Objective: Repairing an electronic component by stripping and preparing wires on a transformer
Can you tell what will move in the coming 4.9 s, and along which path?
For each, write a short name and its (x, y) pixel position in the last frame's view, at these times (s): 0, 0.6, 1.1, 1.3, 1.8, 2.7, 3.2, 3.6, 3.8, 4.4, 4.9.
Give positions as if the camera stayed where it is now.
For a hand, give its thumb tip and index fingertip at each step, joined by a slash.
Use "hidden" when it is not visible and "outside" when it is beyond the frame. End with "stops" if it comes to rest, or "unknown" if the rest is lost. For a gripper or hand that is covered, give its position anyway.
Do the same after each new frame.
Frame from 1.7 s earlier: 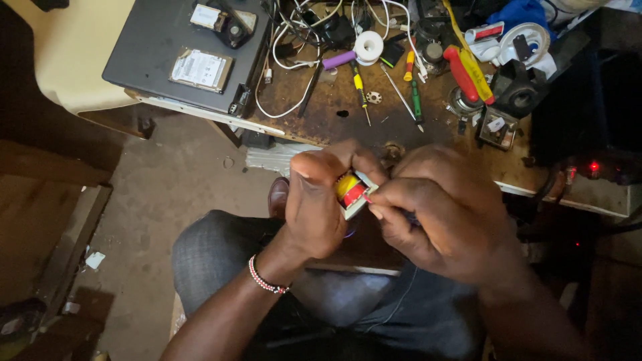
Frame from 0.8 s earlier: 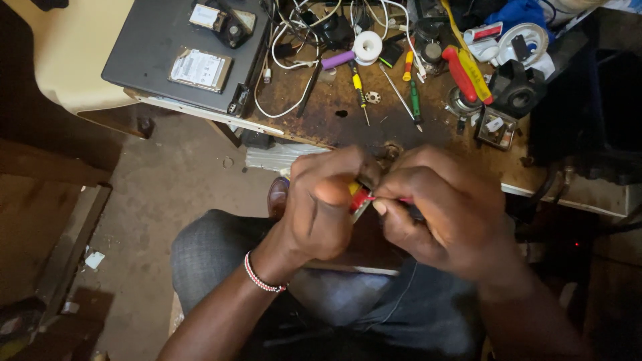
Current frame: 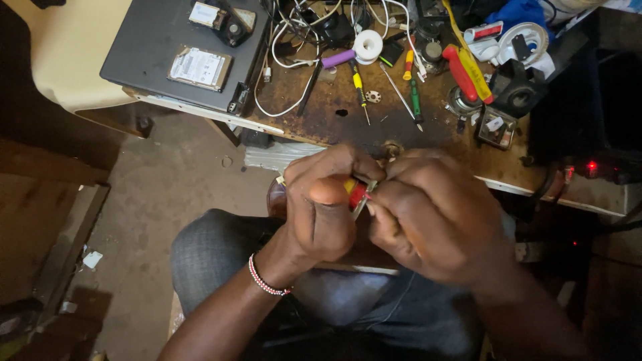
small transformer with yellow and red coils and wires: (357, 193) (360, 195) (362, 198) (353, 195) (350, 196) (348, 206) (349, 216) (348, 207) (332, 181) (340, 196) (355, 225)
left hand: (323, 196)/(377, 185) (341, 210)/(373, 187) (335, 214)/(379, 193) (315, 211)/(374, 176) (323, 216)/(371, 178) (344, 236)/(359, 178) (334, 259)/(363, 185) (326, 239)/(362, 180) (292, 203)/(346, 144) (318, 230)/(355, 164) (340, 272)/(367, 188)
right hand: (381, 200)/(379, 190) (384, 206)/(383, 191) (382, 203)/(381, 196) (382, 203)/(381, 192) (372, 206)/(380, 190) (372, 217)/(373, 199) (372, 227)/(371, 207) (368, 217)/(368, 205) (388, 197)/(360, 176) (367, 208)/(360, 188) (367, 222)/(381, 228)

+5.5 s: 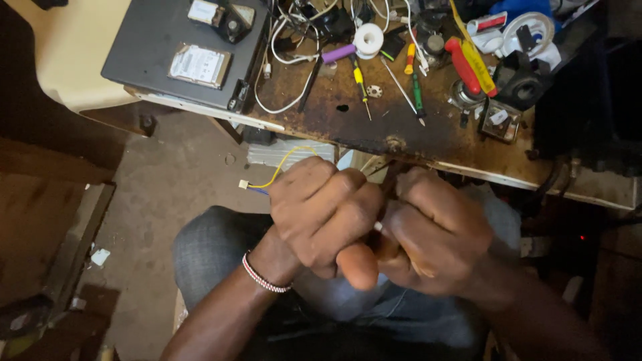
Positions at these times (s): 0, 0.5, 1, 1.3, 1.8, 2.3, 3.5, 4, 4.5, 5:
small transformer with yellow and red coils and wires: (357, 202) (354, 189) (339, 192) (338, 193) (352, 206) (354, 209) (336, 190) (333, 193) (334, 194) (340, 201)
left hand: (365, 280)/(378, 199) (333, 227)/(372, 151) (293, 115)/(364, 153) (321, 125)/(354, 165) (365, 143)/(369, 183) (372, 146)/(371, 184) (345, 123)/(353, 166) (345, 128)/(351, 168) (350, 134)/(352, 168) (361, 140)/(355, 177)
right hand: (375, 224)/(401, 237) (380, 193)/(378, 195) (372, 204)/(368, 190) (375, 195)/(376, 170) (380, 210)/(374, 200) (379, 217)/(380, 199) (365, 193)/(368, 182) (366, 203)/(368, 188) (367, 198)/(366, 183) (374, 209)/(376, 198)

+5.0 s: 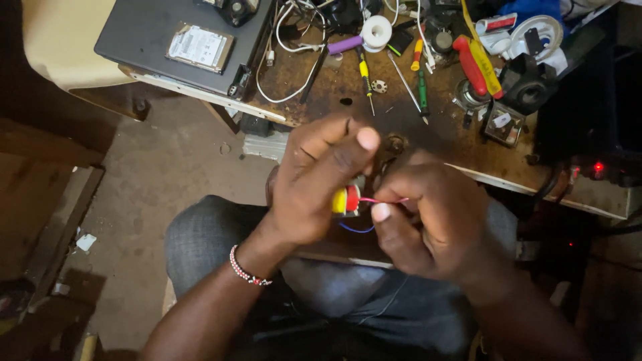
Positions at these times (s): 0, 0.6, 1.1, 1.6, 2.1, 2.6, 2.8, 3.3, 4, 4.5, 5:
small transformer with yellow and red coils and wires: (347, 199) (351, 204) (351, 204) (348, 204) (344, 195) (342, 183) (343, 183) (349, 201) (351, 202) (353, 206) (356, 208)
left hand: (374, 135)/(363, 174) (373, 140)/(366, 180) (374, 139)/(370, 181) (353, 128)/(373, 182) (346, 113)/(366, 172) (341, 109)/(354, 157) (342, 107)/(354, 156) (365, 131)/(367, 178) (370, 134)/(364, 179) (380, 144)/(367, 184) (384, 145)/(364, 183)
right hand: (382, 208)/(383, 197) (374, 215)/(371, 212) (378, 217)/(373, 208) (377, 216)/(372, 206) (377, 209)/(377, 188) (384, 178)/(376, 161) (377, 182)/(371, 170) (387, 210)/(378, 193) (385, 211)/(377, 196) (381, 215)/(380, 205) (385, 211)/(381, 207)

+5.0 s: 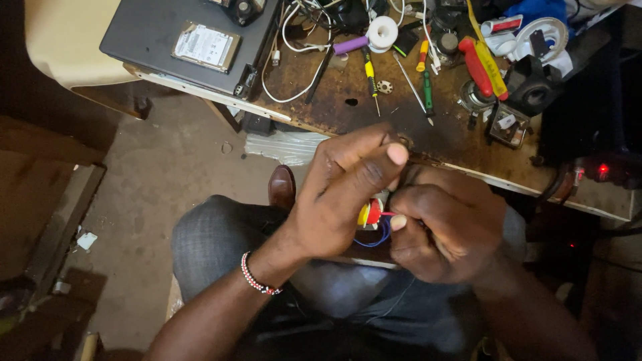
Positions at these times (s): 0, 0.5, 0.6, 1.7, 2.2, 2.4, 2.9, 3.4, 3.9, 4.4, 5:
small transformer with yellow and red coils and wires: (371, 212) (373, 212) (372, 210) (363, 197) (359, 204) (361, 209) (371, 210) (369, 205) (367, 206) (357, 197) (362, 196)
left hand: (403, 150)/(380, 187) (407, 150)/(378, 189) (403, 151)/(383, 189) (389, 136)/(375, 170) (387, 144)/(371, 176) (392, 151)/(376, 181) (399, 145)/(391, 185) (398, 138)/(388, 182) (397, 140)/(388, 181) (387, 134)/(364, 170) (390, 135)/(369, 172)
right hand: (400, 215)/(394, 210) (401, 220)/(393, 207) (399, 219)/(396, 213) (397, 197)/(393, 188) (394, 205)/(398, 193) (397, 219)/(392, 205) (402, 220)/(396, 208) (399, 221)/(396, 210) (392, 218)/(390, 206) (392, 195)/(379, 211) (398, 197)/(398, 209)

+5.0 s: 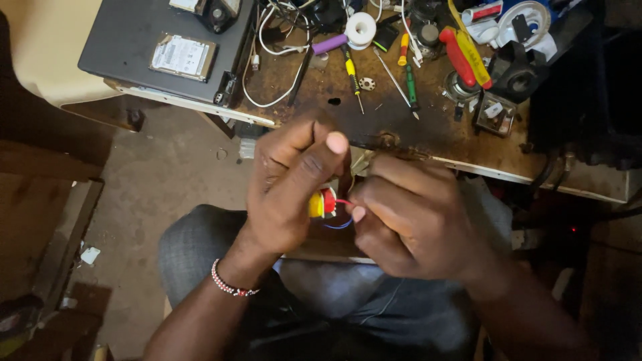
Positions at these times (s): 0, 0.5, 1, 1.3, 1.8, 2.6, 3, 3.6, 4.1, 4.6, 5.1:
small transformer with yellow and red coils and wires: (323, 203) (327, 208) (332, 205) (331, 204) (327, 206) (336, 215) (339, 213) (336, 209) (339, 211) (335, 207) (299, 170)
left hand: (341, 140)/(329, 177) (346, 143)/(341, 186) (348, 143)/(344, 179) (343, 139)/(348, 178) (342, 142)/(339, 183) (357, 154)/(350, 185) (362, 153)/(345, 185) (353, 146)/(348, 182) (355, 150)/(345, 185) (350, 144)/(343, 182) (300, 108)/(305, 139)
right hand: (359, 201)/(363, 212) (366, 218)/(364, 220) (362, 210)/(364, 209) (362, 209)/(365, 212) (354, 213)/(362, 213) (359, 217)/(376, 223) (361, 211)/(377, 218) (359, 213)/(367, 214) (362, 214)/(376, 224) (356, 217)/(367, 215) (399, 143)/(407, 116)

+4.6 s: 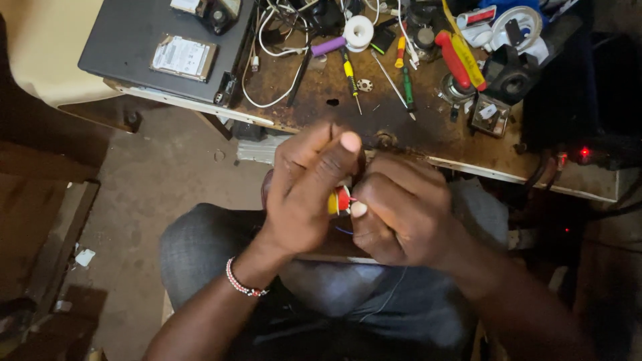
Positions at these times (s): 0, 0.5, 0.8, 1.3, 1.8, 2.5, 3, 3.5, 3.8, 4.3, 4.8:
small transformer with yellow and red coils and wires: (339, 200) (303, 164) (298, 159) (288, 152) (295, 121) (370, 128) (301, 85) (173, 42) (200, 50) (230, 69) (226, 65)
left hand: (354, 138)/(346, 176) (306, 104)/(309, 134) (298, 101)/(307, 133) (275, 85)/(301, 126) (247, 82)/(299, 67) (383, 152)/(380, 88) (331, 104)/(282, 55) (199, 54)/(153, 21) (226, 64)/(185, 18) (243, 68)/(226, 42) (247, 61)/(224, 42)
right hand: (360, 208)/(369, 208) (400, 139)/(407, 113) (384, 148)/(388, 108) (380, 163)/(366, 159) (339, 168)/(340, 143) (443, 142)/(418, 138) (373, 190)/(352, 155) (307, 213)/(293, 207) (291, 236)/(288, 236) (301, 216)/(281, 212) (313, 207)/(293, 203)

